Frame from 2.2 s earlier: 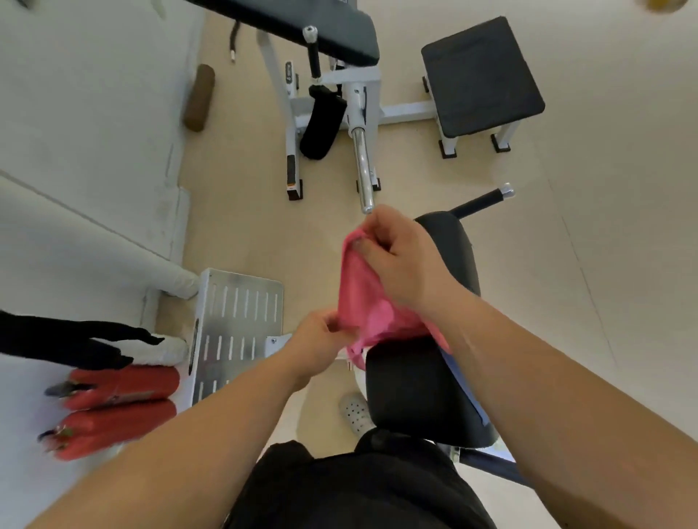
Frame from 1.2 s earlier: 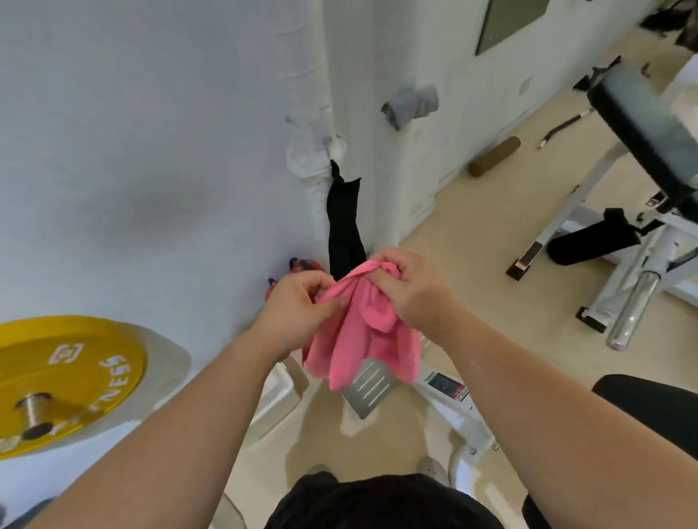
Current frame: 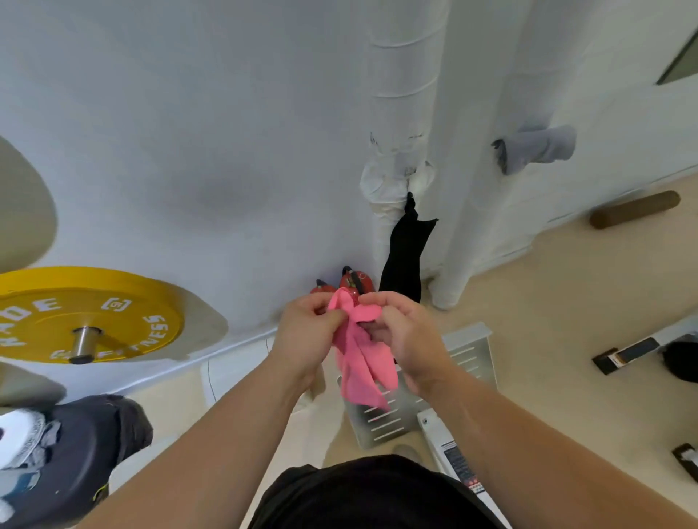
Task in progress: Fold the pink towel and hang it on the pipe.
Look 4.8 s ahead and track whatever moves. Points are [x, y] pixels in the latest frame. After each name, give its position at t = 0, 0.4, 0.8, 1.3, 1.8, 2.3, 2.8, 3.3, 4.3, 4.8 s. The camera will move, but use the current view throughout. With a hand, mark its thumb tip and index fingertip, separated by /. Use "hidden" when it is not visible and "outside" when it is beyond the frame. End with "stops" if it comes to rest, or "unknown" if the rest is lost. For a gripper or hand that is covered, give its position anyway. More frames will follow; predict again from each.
pink towel: [360, 351] [372, 325] [361, 350] [328, 309] [334, 302] [358, 275] [376, 258] [367, 292] [378, 323] [351, 272]
left hand: [347, 313]/[357, 306] [352, 288]/[376, 300] [354, 292]/[370, 292] [306, 257]/[328, 267] [256, 245]/[270, 242] [253, 216]/[279, 213] [262, 216]/[291, 211] [339, 224]/[360, 211] [371, 257]/[380, 231] [318, 224]/[336, 196]
right hand: [373, 317]/[358, 308] [360, 308]/[363, 304] [355, 300]/[371, 299] [356, 318]/[362, 311] [416, 288]/[429, 294] [467, 225]/[474, 224] [494, 220]/[468, 210] [411, 244]/[383, 215] [368, 244]/[394, 245] [411, 250]/[420, 250]

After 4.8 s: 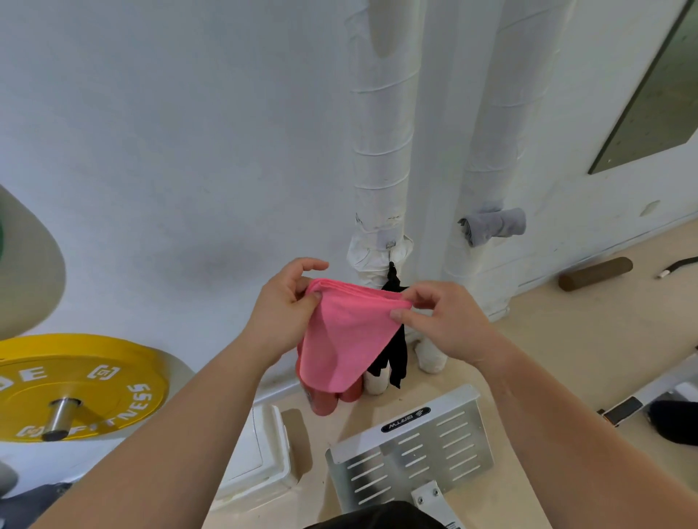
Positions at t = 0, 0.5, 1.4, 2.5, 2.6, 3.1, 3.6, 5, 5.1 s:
pink towel: [344, 333] [337, 323] [371, 296] [353, 327] [352, 327] [372, 344] [371, 349] [377, 330] [371, 331]
left hand: [315, 292]/[330, 269] [308, 279]/[330, 261] [333, 255]/[334, 220] [305, 256]/[304, 262] [292, 269]/[294, 274] [341, 306]/[345, 292] [380, 313]/[381, 297] [340, 303]/[335, 274] [335, 305]/[330, 279]
right hand: [393, 313]/[401, 313] [392, 314]/[409, 310] [400, 268]/[395, 234] [408, 354]/[417, 357] [416, 342]/[420, 346] [396, 318]/[400, 313] [381, 309]/[365, 298] [417, 306]/[415, 293] [416, 322]/[400, 302]

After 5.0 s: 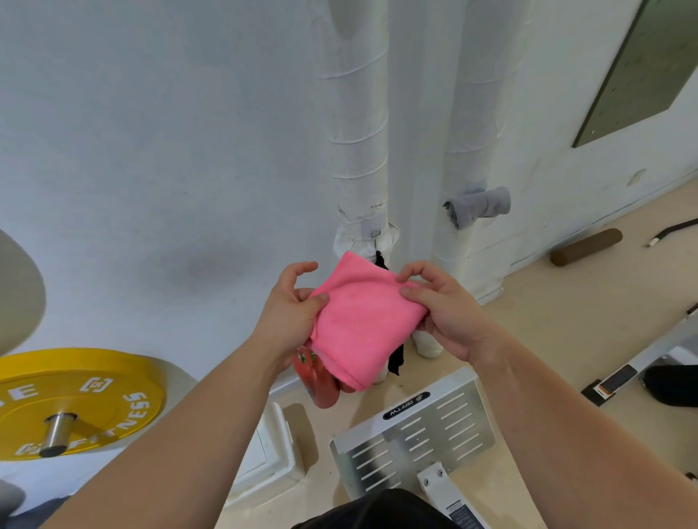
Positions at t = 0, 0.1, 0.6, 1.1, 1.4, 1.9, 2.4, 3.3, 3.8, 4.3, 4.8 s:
pink towel: [362, 321] [356, 322] [338, 340] [375, 322] [397, 312] [396, 298] [320, 294] [329, 201] [568, 61] outside outside
left hand: [323, 297]/[316, 268] [319, 299]/[312, 272] [321, 317]/[324, 296] [357, 312]/[364, 274] [386, 306]/[384, 265] [382, 318]/[367, 270] [287, 287]/[286, 275] [294, 206]/[301, 189] [546, 93]/[551, 48] outside outside
right hand: [400, 293]/[397, 280] [400, 310]/[382, 291] [384, 342]/[368, 322] [387, 297]/[385, 275] [399, 270]/[397, 266] [402, 263]/[423, 243] [332, 321]/[326, 277] [366, 190]/[350, 182] [581, 70]/[594, 45] outside outside

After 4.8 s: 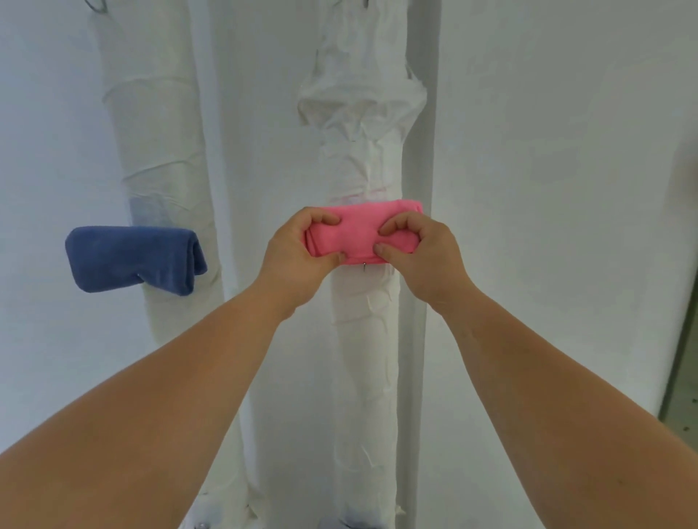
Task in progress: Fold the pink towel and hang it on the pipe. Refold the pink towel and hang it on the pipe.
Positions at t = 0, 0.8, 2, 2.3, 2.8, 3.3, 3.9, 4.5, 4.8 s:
pink towel: [363, 231] [364, 246] [361, 253] [361, 253] hidden hidden hidden hidden hidden
left hand: [344, 259]/[337, 223] [343, 263]/[335, 248] [314, 358]/[299, 307] [234, 461]/[243, 406] outside outside unknown
right hand: [377, 249]/[382, 234] [382, 256]/[392, 246] [357, 365]/[388, 316] [274, 453]/[308, 407] outside outside unknown

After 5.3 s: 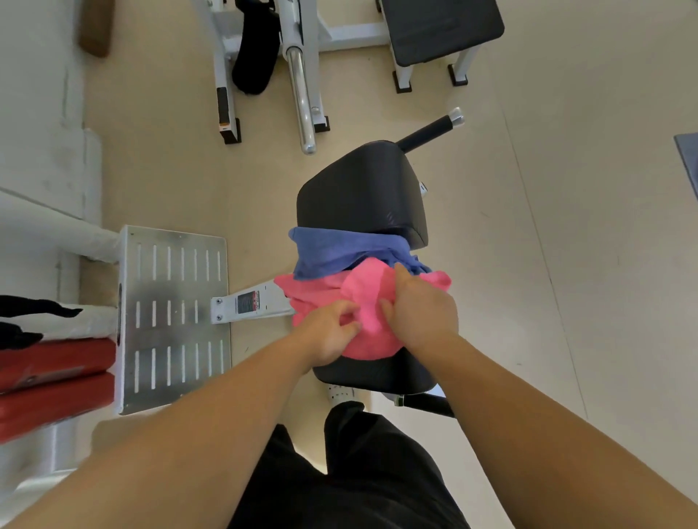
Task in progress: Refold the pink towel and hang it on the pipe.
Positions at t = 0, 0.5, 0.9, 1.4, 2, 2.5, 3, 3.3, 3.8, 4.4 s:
pink towel: [368, 302] [348, 318] [280, 305] outside outside outside outside outside outside outside
left hand: [360, 323]/[358, 305] [353, 312]/[341, 275] [288, 310]/[287, 286] outside outside outside outside outside outside outside
right hand: [390, 289]/[396, 265] [362, 304]/[359, 307] [322, 298]/[322, 274] outside outside outside outside outside outside outside

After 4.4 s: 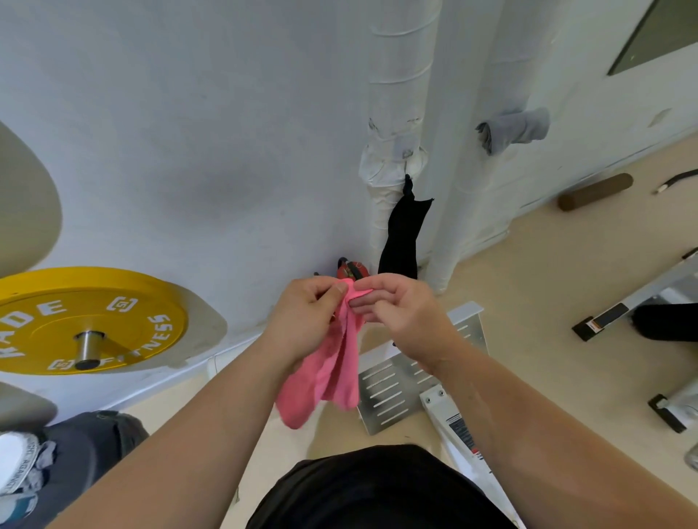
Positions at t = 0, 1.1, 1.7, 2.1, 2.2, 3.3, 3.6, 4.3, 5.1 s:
pink towel: [329, 360] [347, 346] [372, 357] [344, 339] [346, 341] [322, 282] [329, 306] [339, 289] [347, 318]
left hand: [345, 281]/[351, 305] [348, 283]/[361, 287] [362, 298]/[371, 291] [346, 288]/[363, 292] [348, 287]/[359, 291] [227, 219]/[241, 229] [224, 237]/[239, 243] [233, 246]/[248, 246] [332, 250]/[349, 253]
right hand: [377, 305]/[353, 293] [362, 308]/[358, 293] [354, 289]/[370, 293] [358, 287]/[361, 290] [355, 286]/[360, 289] [410, 276]/[397, 276] [393, 276]/[387, 274] [415, 258]/[418, 257] [361, 260]/[352, 254]

